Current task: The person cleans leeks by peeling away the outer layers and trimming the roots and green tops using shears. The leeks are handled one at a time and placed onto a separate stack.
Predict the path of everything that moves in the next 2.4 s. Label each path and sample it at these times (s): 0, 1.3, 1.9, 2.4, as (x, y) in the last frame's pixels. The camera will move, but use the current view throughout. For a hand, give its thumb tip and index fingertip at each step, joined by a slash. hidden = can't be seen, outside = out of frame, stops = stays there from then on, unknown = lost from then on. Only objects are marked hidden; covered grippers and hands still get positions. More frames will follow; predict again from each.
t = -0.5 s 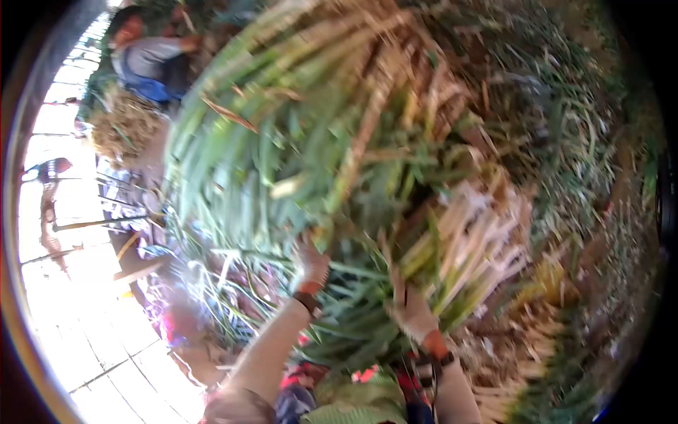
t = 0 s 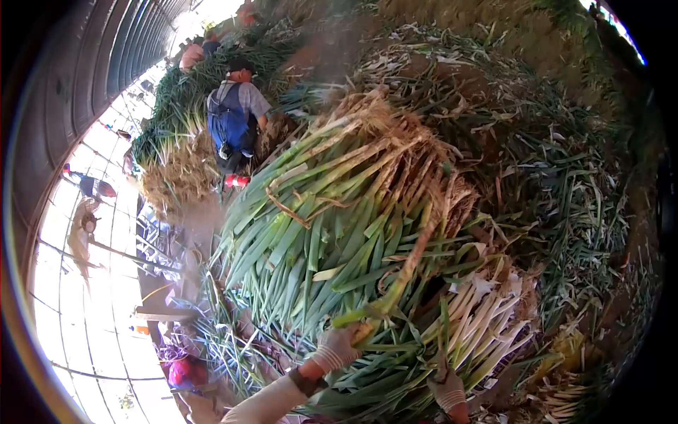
leek with pale stalk and green leaves: (410, 265) (462, 358) (469, 354) (470, 354)
trimming shears: (442, 360) outside (455, 407) (436, 423)
left hand: (362, 351)/(359, 324) (427, 394)/(425, 377) (437, 384)/(439, 374) (439, 388)/(442, 373)
right hand: (426, 381)/(444, 373) outside (442, 416)/(454, 416) outside

